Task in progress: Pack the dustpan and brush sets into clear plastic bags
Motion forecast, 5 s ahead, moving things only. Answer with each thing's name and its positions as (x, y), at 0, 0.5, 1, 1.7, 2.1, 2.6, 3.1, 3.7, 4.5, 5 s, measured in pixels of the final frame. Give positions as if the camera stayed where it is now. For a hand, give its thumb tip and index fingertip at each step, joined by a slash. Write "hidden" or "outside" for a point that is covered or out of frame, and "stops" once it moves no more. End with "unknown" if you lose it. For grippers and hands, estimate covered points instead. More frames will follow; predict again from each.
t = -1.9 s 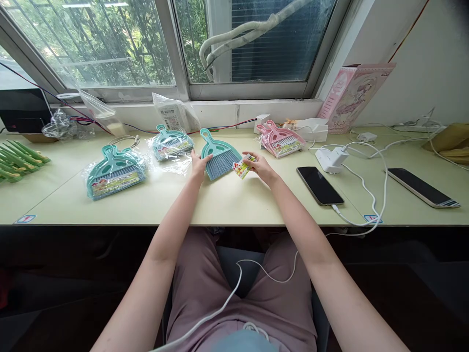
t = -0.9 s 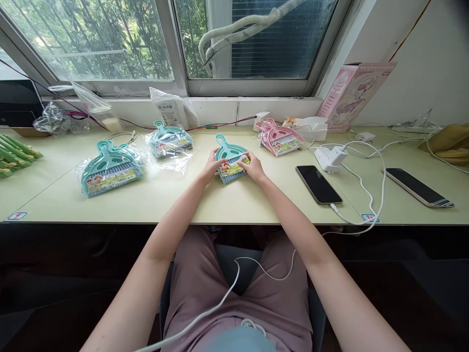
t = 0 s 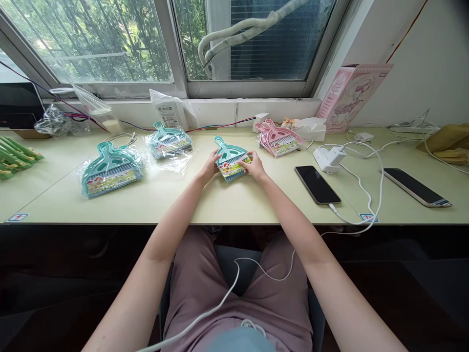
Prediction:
teal dustpan and brush set: (232, 160) (232, 160) (233, 159) (231, 155) (233, 153) (235, 153) (235, 153) (239, 152) (243, 153) (236, 158)
colorful paper label: (234, 166) (236, 167) (238, 167) (235, 163) (238, 160) (239, 160) (239, 159) (243, 156) (246, 157) (242, 160)
clear plastic bag: (173, 164) (173, 164) (173, 164) (173, 164) (173, 164) (173, 164) (173, 164) (173, 164) (208, 154) (204, 154)
left hand: (224, 157)/(223, 150) (229, 169)/(223, 148) (227, 168)/(222, 148) (224, 165)/(216, 143) (225, 163)/(216, 140) (226, 163)/(218, 142) (227, 163)/(218, 142) (211, 150)/(203, 140) (220, 166)/(217, 160) (208, 164)/(210, 165)
right hand: (236, 161)/(246, 156) (239, 164)/(245, 154) (248, 156)/(254, 149) (248, 155)/(250, 166) (243, 156)/(243, 160) (244, 157)/(246, 158) (239, 158)/(243, 158) (244, 160)/(247, 158) (248, 159)/(252, 157) (245, 163)/(246, 160)

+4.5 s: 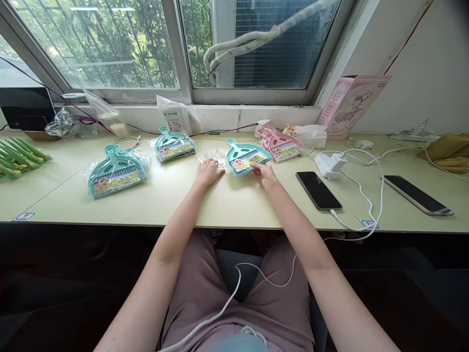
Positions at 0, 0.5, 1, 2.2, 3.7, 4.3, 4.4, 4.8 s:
teal dustpan and brush set: (245, 157) (239, 163) (231, 168) (228, 168) (233, 155) (237, 152) (237, 153) (247, 148)
colorful paper label: (248, 161) (245, 165) (239, 171) (235, 170) (240, 161) (243, 158) (243, 158) (251, 156)
clear plastic bag: (212, 158) (207, 158) (202, 148) (205, 142) (220, 133) (225, 137) (225, 138) (233, 135)
left hand: (223, 170)/(220, 164) (211, 168)/(213, 169) (194, 155)/(194, 156) (198, 148)/(198, 150) (191, 141)/(211, 142) (219, 146)/(226, 147) (221, 149)/(224, 151) (229, 156)/(232, 159)
right hand: (250, 164)/(255, 162) (247, 168)/(248, 165) (238, 170)/(240, 167) (238, 171)/(240, 167) (240, 163)/(244, 162) (244, 161)/(248, 160) (243, 162)/(248, 160) (249, 159)/(257, 158)

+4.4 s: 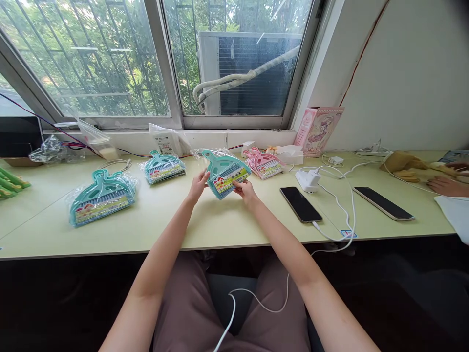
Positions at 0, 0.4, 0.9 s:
teal dustpan and brush set: (226, 173) (234, 168) (237, 168)
left hand: (210, 170)/(214, 172) (218, 177)/(222, 179) (222, 179)/(225, 179)
right hand: (232, 181)/(236, 180) (237, 179)/(244, 177) (238, 177)/(245, 177)

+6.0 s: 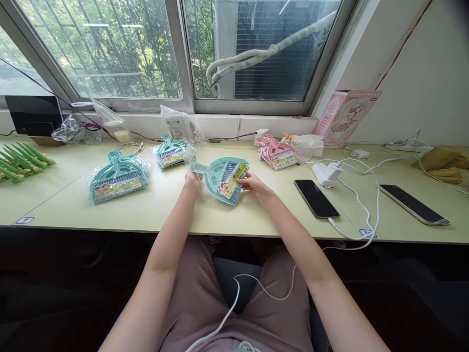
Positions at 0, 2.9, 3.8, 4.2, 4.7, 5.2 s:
teal dustpan and brush set: (225, 179) (236, 174) (249, 161) (246, 167) (246, 169) (238, 174)
colorful paper label: (233, 181) (244, 174) (256, 164) (254, 167) (253, 168) (247, 172)
clear plastic bag: hidden (202, 183) (215, 185) (212, 174) (211, 167) (205, 163)
right hand: (234, 182)/(236, 177) (246, 177)/(248, 174) (257, 169)/(259, 168) (255, 171)/(258, 169) (256, 171)/(259, 169) (250, 175)/(253, 172)

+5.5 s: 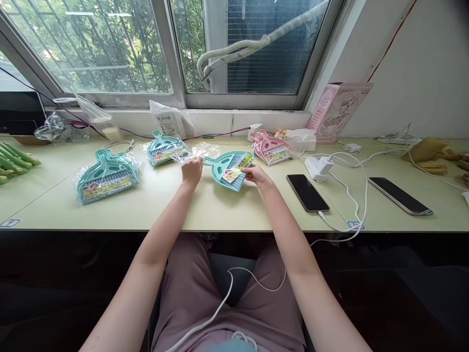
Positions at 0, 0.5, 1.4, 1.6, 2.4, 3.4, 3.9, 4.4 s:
teal dustpan and brush set: (229, 168) (229, 163) (225, 166) (230, 163) (234, 154) (234, 152) (211, 170) (231, 155)
colorful paper label: (237, 167) (236, 164) (232, 167) (236, 164) (240, 158) (241, 158) (223, 174) (238, 160)
clear plastic bag: (199, 154) (208, 146) (202, 152) (205, 153) (216, 132) (220, 140) (199, 149) (218, 142)
left hand: (202, 161)/(204, 163) (207, 158)/(211, 158) (200, 157)/(203, 158) (204, 158)/(208, 159) (216, 155)/(200, 141) (212, 161)/(216, 153) (205, 150)/(220, 149) (212, 151)/(227, 157)
right hand: (240, 171)/(242, 167) (238, 167)/(241, 164) (233, 169)/(236, 166) (235, 165)/(239, 163) (240, 161)/(245, 160) (239, 160)/(244, 161) (222, 176)/(224, 174) (234, 163)/(240, 164)

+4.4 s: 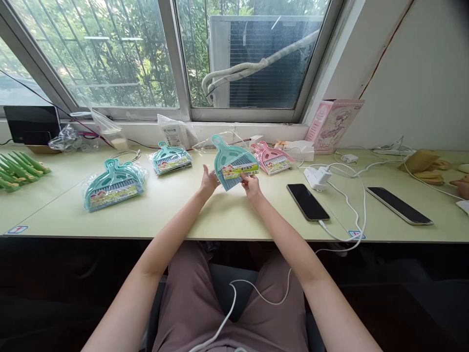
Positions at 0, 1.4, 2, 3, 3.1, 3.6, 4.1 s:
teal dustpan and brush set: (234, 164) (237, 166) (240, 164) (244, 162) (245, 163) (248, 159) (243, 161)
colorful paper label: (240, 169) (241, 175) (244, 172) (246, 169) stops
clear plastic bag: (222, 152) (230, 156) (236, 155) (237, 154) (238, 154) (241, 151) (236, 154)
left hand: (216, 160)/(230, 166) (235, 180)/(226, 170) (231, 175)/(226, 171) (227, 181)/(227, 183) (228, 181)/(227, 183) (230, 179)/(227, 185) (230, 184)/(230, 187)
right hand: (237, 171)/(243, 173) (246, 170)/(248, 174) stops

